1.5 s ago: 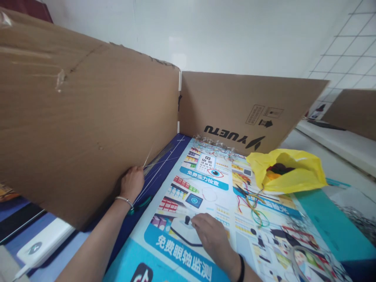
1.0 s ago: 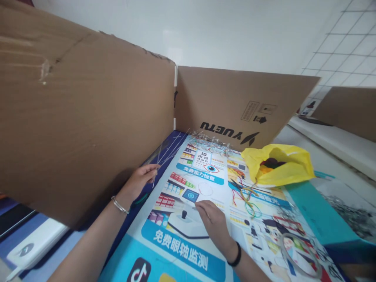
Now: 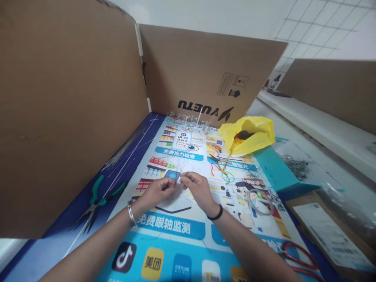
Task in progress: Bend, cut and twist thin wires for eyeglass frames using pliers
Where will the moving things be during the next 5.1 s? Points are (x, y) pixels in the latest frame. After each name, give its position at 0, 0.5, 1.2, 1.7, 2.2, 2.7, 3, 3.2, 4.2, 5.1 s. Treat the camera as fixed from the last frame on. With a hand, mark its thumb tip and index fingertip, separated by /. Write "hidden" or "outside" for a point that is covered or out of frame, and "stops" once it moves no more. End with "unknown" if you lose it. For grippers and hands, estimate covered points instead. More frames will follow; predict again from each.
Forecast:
bunch of thin silver wires: (181, 172) (173, 173) (184, 177) (185, 176) (188, 175) (185, 174) (182, 174) (184, 178) (185, 176) (194, 187)
left hand: (174, 189)/(172, 191) (173, 185)/(174, 187) (177, 188)/(176, 195) (177, 191)/(177, 196) (180, 192)/(180, 195) (180, 195)/(178, 197) (175, 192)/(177, 194) (174, 192)/(173, 197) (178, 194)/(177, 197) (183, 199)/(183, 198)
right hand: (182, 177)/(180, 178) (177, 184)/(175, 189) (175, 186)/(174, 190) (175, 185)/(174, 190) (176, 187)/(176, 191) (176, 187)/(175, 190) (175, 190)/(176, 197) (173, 191)/(174, 198) (173, 192)/(171, 197) (219, 217)/(213, 209)

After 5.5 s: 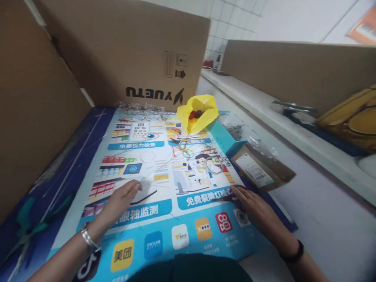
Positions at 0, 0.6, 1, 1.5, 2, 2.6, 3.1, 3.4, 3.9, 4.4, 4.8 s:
bunch of thin silver wires: (148, 175) (151, 178) (149, 181) (148, 182) (147, 185) (145, 187) (145, 188) (145, 189) (145, 189) (138, 171) (161, 161)
red-handled scissors: (234, 196) (197, 208) (166, 197) (160, 197) (160, 196) (157, 193) (156, 194) (155, 193) (156, 193) (186, 193) (194, 182)
left hand: (140, 185)/(140, 191) (138, 190)/(143, 196) (138, 192)/(142, 199) (137, 194)/(139, 204) (140, 196)/(140, 207) (139, 196)/(142, 203) (139, 194)/(142, 202) (139, 197)/(142, 203) (139, 195)/(141, 203) (132, 178)/(136, 183) (154, 166)/(155, 168)
right hand: (238, 200)/(229, 187) (191, 207)/(185, 202) (153, 203)/(157, 198) (146, 201)/(152, 205) (149, 208)/(152, 208) (148, 205)/(150, 206) (151, 203)/(153, 207) (147, 202)/(157, 205) (151, 204)/(153, 207) (185, 201)/(185, 195) (198, 182)/(196, 182)

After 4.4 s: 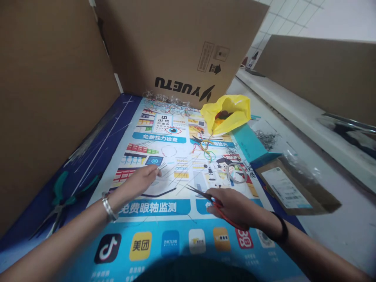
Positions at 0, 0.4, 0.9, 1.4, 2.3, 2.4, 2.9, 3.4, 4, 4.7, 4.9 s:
bunch of thin silver wires: (164, 165) (184, 158) (187, 161) (187, 161) (186, 159) (185, 160) (179, 161) (176, 153) (186, 156) (168, 152) (164, 153)
red-handled scissors: (211, 199) (217, 189) (208, 180) (201, 174) (201, 171) (204, 169) (211, 163) (209, 171) stops
left hand: (158, 171)/(160, 177) (177, 163)/(177, 164) (185, 171)/(179, 167) (182, 171)/(179, 167) (174, 166)/(175, 167) (174, 166)/(175, 167) (167, 170)/(166, 171) (167, 164)/(163, 168) (180, 168)/(176, 172) (171, 171)/(172, 165) (171, 170)/(175, 169)
right hand: (210, 208)/(209, 201) (223, 189)/(219, 188) (213, 180)/(209, 179) (206, 173)/(203, 173) (207, 172)/(203, 171) (209, 170)/(206, 170) (215, 164)/(215, 166) (213, 174)/(209, 167) (182, 176)/(182, 161) (163, 165)/(167, 170) (163, 165)/(166, 169)

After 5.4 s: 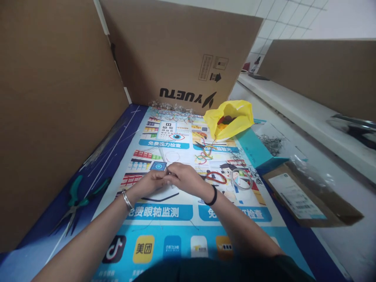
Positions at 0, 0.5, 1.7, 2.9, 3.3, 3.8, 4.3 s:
bunch of thin silver wires: (165, 163) (171, 162) (175, 161) (175, 159) (180, 162) (184, 168) (187, 174)
red-handled scissors: (210, 178) (210, 178) (210, 178) (210, 178) (207, 181) (208, 182) (213, 200)
left hand: (171, 182)/(170, 186) (172, 182)/(166, 187) (169, 179)/(170, 177) (171, 174)/(173, 180) (172, 174)/(172, 179) (175, 178)/(177, 181) (180, 182)/(183, 179)
right hand: (166, 177)/(167, 178) (167, 183)/(166, 180) (168, 177)/(168, 180) (168, 172)/(170, 177) (201, 178)/(196, 171) (217, 187)/(206, 176) (205, 207)/(205, 199)

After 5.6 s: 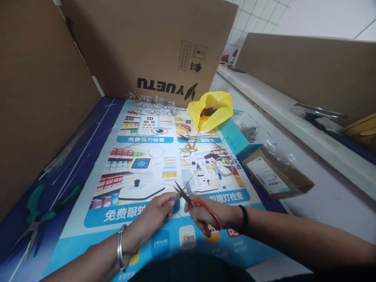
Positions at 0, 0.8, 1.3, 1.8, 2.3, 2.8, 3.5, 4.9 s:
bunch of thin silver wires: (183, 188) (180, 189) (178, 191) (165, 174) (164, 162) (161, 164) stops
red-handled scissors: (195, 205) (193, 201) (193, 203) (203, 171) (194, 153) stops
left hand: (178, 201)/(183, 199) (178, 197)/(179, 197) (176, 198)/(178, 197) (166, 179)/(167, 183) (167, 169)/(168, 168) (162, 171)/(165, 171) (162, 169)/(165, 172) (157, 169)/(159, 175)
right hand: (192, 217)/(186, 210) (193, 215)/(186, 209) (188, 212)/(189, 214) (202, 178)/(198, 171) (196, 156)/(193, 153) (198, 184)/(197, 186) (192, 179)/(193, 182) (173, 181)/(171, 181)

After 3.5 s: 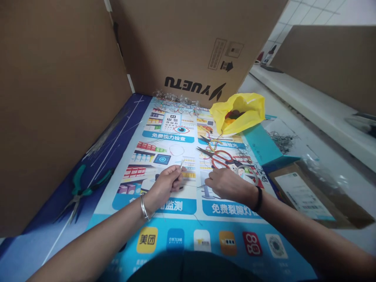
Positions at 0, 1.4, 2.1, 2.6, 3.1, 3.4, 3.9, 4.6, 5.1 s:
bunch of thin silver wires: (181, 164) (181, 163) (174, 167) (175, 166) (174, 167) (178, 164) (179, 167) (184, 167) (185, 168)
red-handled scissors: (217, 157) (217, 157) (217, 157) (217, 157) (217, 157) (217, 157) (217, 157) (217, 157) (216, 168)
left hand: (183, 169)/(185, 171) (178, 168)/(179, 174) (179, 172)/(181, 176) (181, 173)/(181, 176) (180, 177)/(179, 176) (179, 179)/(183, 165) (182, 171)/(182, 180) (183, 172)/(181, 179) (184, 173)/(183, 180)
right hand: (211, 183)/(212, 186) (192, 182)/(189, 181) (175, 169)/(172, 170) (177, 169)/(176, 170) (175, 169)/(175, 171) (177, 166)/(178, 169) (178, 167)/(181, 172) (228, 164)/(218, 155) (231, 170)/(219, 156)

